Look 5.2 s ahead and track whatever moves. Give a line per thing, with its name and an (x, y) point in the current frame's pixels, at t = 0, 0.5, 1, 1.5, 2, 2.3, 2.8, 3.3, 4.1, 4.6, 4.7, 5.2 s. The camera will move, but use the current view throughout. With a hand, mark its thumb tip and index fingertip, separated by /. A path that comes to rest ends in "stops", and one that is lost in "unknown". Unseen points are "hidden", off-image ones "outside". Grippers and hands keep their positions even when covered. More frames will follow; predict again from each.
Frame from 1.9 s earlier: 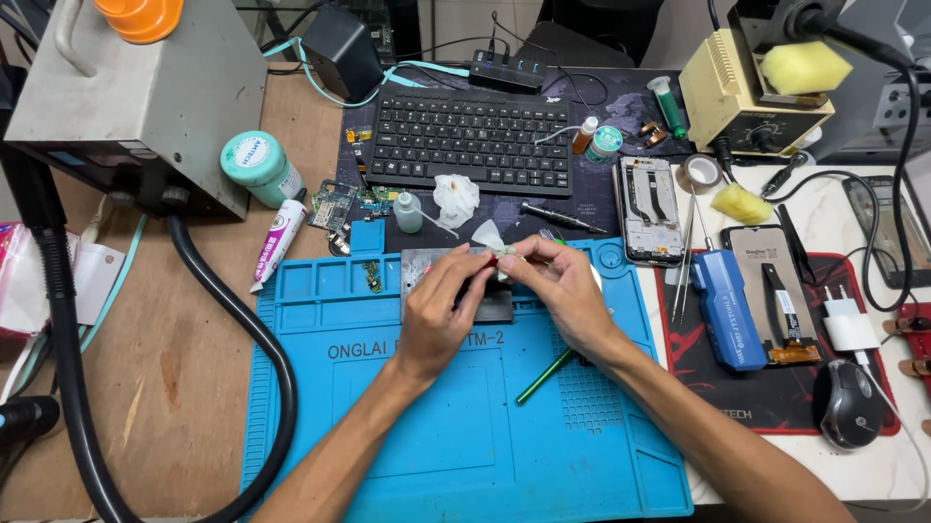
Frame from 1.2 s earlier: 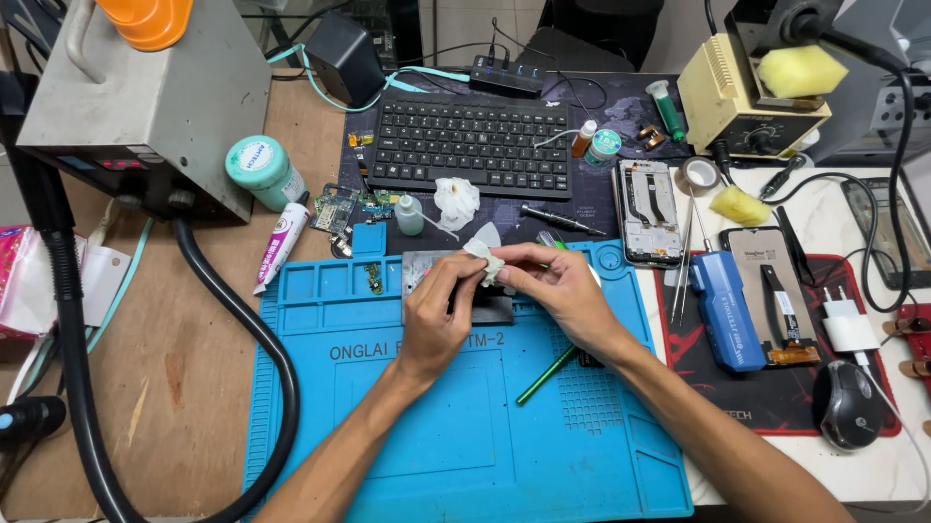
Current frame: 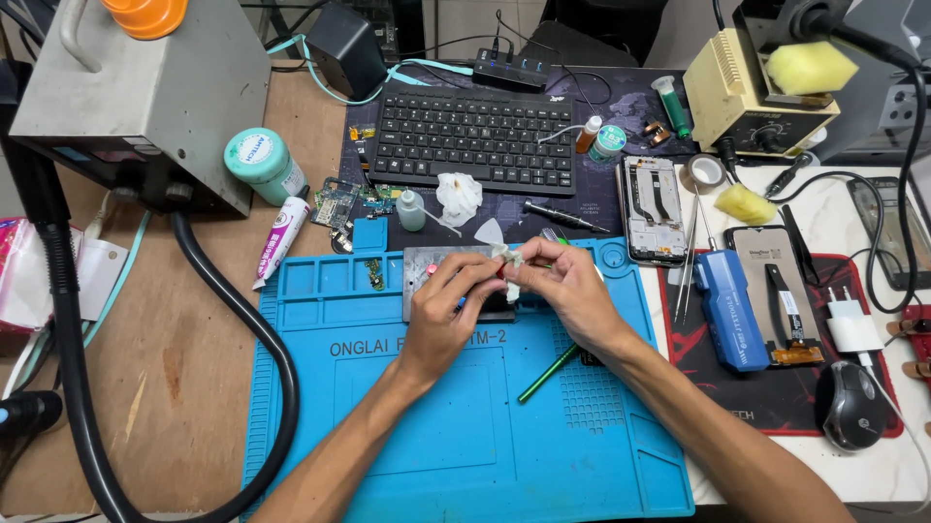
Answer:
small crumpled white tissue: (511, 270) (519, 244) (495, 271) (488, 274) (454, 243) (472, 259) (488, 257) (489, 256) (455, 260) (434, 262) (430, 263) (448, 263)
red magnetic pin: (498, 261) (481, 257) (462, 264) (445, 271) (445, 271) (456, 269) (474, 265) stops
left hand: (501, 278)/(504, 270) (475, 258)/(474, 258) (449, 270)/(467, 253) (470, 297)/(457, 254) (450, 286)/(448, 256) (454, 274)/(448, 274) (487, 273)/(475, 271) (435, 275)/(439, 275) (412, 258)/(427, 258) (414, 262)/(429, 252) (413, 259)/(425, 254) (413, 267)/(431, 262)
right hand: (497, 266)/(497, 260) (517, 240)/(514, 230) (499, 268)/(503, 256) (505, 300)/(489, 300) (466, 247)/(463, 247) (485, 274)/(478, 268) (494, 279)/(486, 270) (494, 278)/(489, 272) (436, 289)/(438, 291) (454, 238)/(459, 241) (440, 273)/(441, 271) (482, 259)/(478, 254)

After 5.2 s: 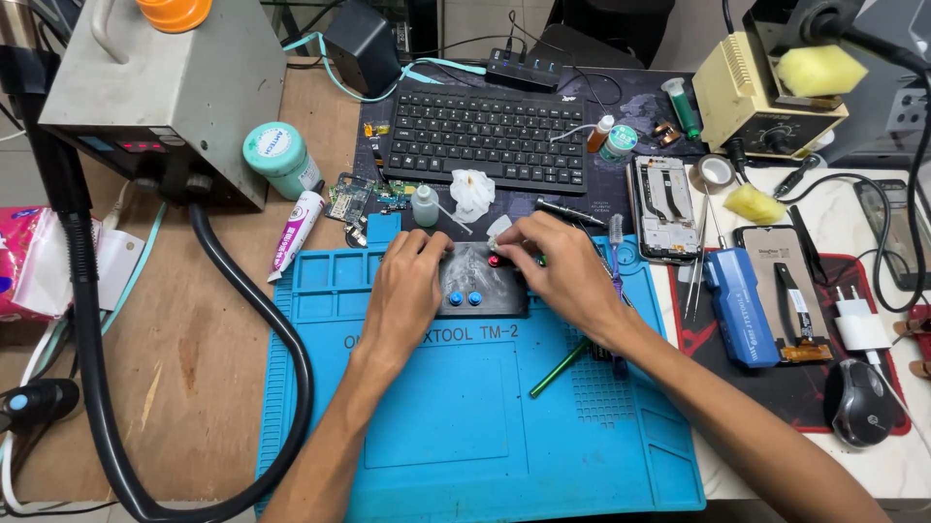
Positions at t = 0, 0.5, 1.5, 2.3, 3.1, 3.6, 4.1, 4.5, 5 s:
small crumpled white tissue: (469, 252) (490, 252) (486, 268) (504, 268) (503, 269) (487, 282) (472, 294) (479, 299) (519, 232)
red magnetic pin: (493, 260) (486, 259) (472, 256) stops
blue magnetic pin: (474, 298) (474, 298) (474, 298) (478, 298) hidden hidden (464, 250) (474, 259) (486, 269)
left hand: (432, 258)/(450, 252) (472, 267)/(481, 253) (474, 263)/(470, 250) (476, 299)/(470, 297) (457, 254)/(450, 253) (463, 250)/(457, 249) (462, 249)/(461, 249) (464, 249)/(463, 249) (485, 268)/(484, 268)
right hand: (503, 249)/(499, 244) (507, 256)/(498, 247) (495, 275)/(495, 270) (506, 279)/(505, 275) (506, 277)/(503, 274) (475, 299)/(475, 297) (476, 301)/(478, 300) (486, 307)/(485, 303) (521, 239)/(518, 237)

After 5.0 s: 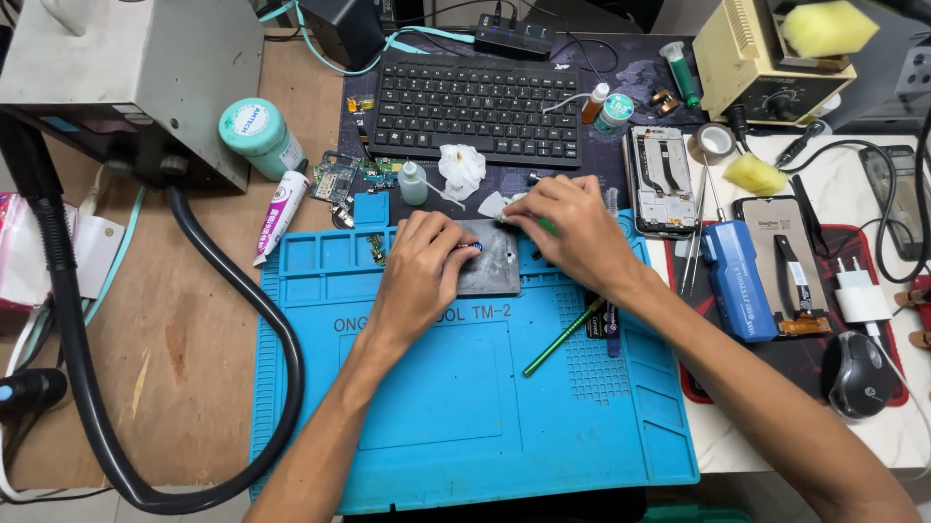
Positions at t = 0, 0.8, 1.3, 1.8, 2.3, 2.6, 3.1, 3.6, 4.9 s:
small crumpled white tissue: (511, 208) (509, 252) (494, 222) hidden hidden hidden (491, 212) (491, 212) hidden
small green circuit board: (377, 248) (377, 248) (377, 248) (377, 248) (376, 248) (376, 248) (376, 248) (377, 248) (447, 241)
left hand: (476, 246)/(475, 246) (465, 237)/(468, 221) (458, 244)/(451, 239) (455, 248)/(450, 245) (447, 231)/(444, 231) (402, 197)/(411, 203) (340, 178)/(356, 176) (336, 177)/(353, 174) (425, 232)/(437, 219)
right hand: (513, 215)/(510, 213) (514, 258)/(517, 259) (480, 228)/(484, 218) (463, 238)/(467, 233) (472, 244)/(471, 238) (462, 242)/(461, 237) (392, 261)/(392, 246) (386, 265)/(383, 243) (469, 223)/(461, 223)

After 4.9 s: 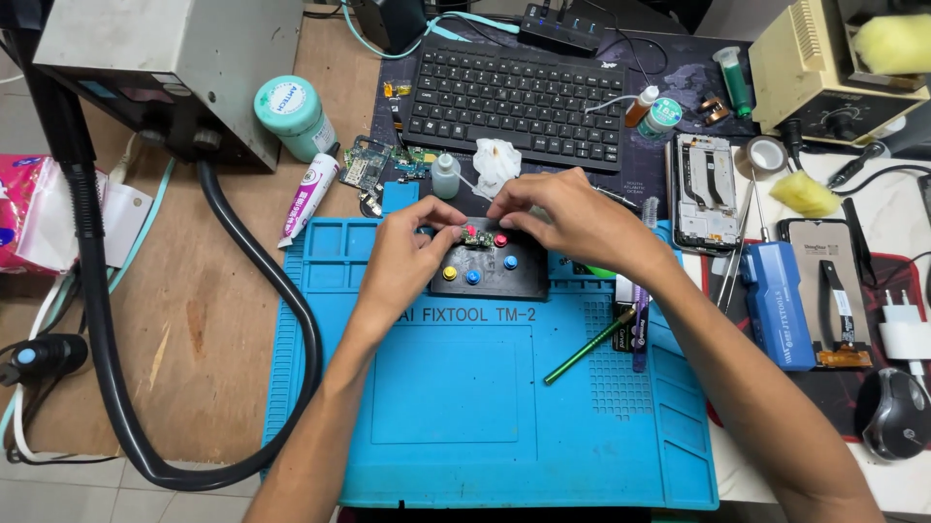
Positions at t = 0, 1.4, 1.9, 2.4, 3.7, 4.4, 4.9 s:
right hand: (504, 224)/(495, 223) (506, 245)/(499, 238) (507, 247)/(502, 240) (493, 257)/(494, 236) (478, 260)/(484, 233) (482, 255)/(486, 233) (494, 258)/(492, 226)

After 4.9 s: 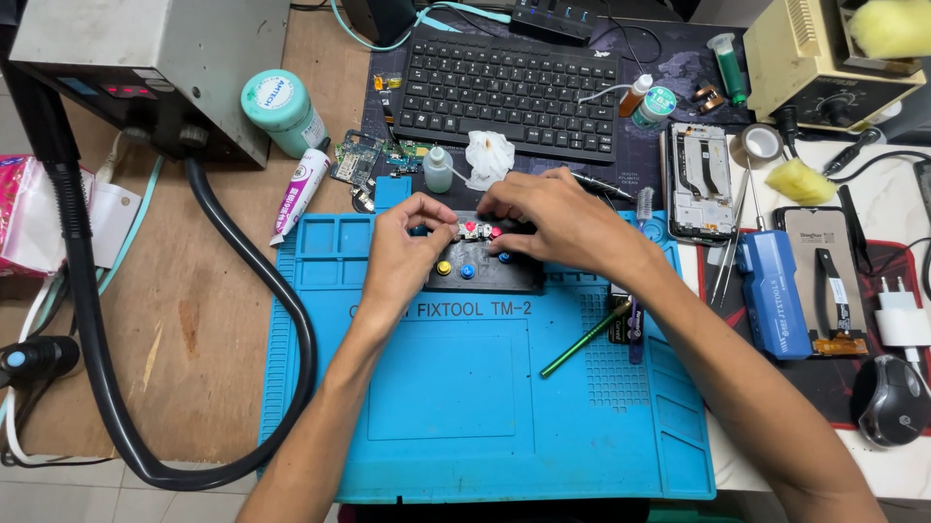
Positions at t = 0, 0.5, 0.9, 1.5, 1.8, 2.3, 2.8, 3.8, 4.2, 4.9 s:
yellow magnetic pin: (444, 267) (444, 267) (444, 267) (444, 267) (444, 267) (444, 267) (444, 267) (452, 248) (456, 241) (460, 239)
left hand: (449, 231)/(455, 218) (449, 230)/(455, 217) (449, 227)/(456, 216) (451, 226)/(455, 213) (459, 237)/(461, 221) (461, 233)/(466, 219) (462, 238)/(467, 223) (459, 252)/(449, 243) (450, 242)/(451, 241) (454, 243)/(457, 242)

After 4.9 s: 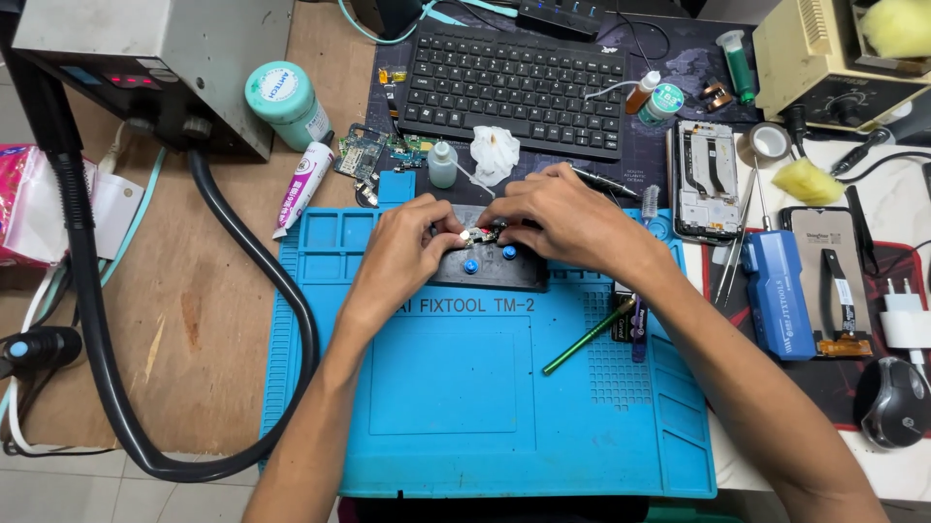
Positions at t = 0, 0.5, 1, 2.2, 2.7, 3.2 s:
left hand: (458, 239)/(461, 237) (468, 247)/(465, 234) (465, 246)/(468, 233) (471, 247)/(480, 228) stops
right hand: (499, 242)/(484, 231) (500, 241)/(486, 229) (500, 242)/(487, 230) (514, 235)/(504, 232) (516, 240)/(511, 232) (519, 243)/(518, 235)

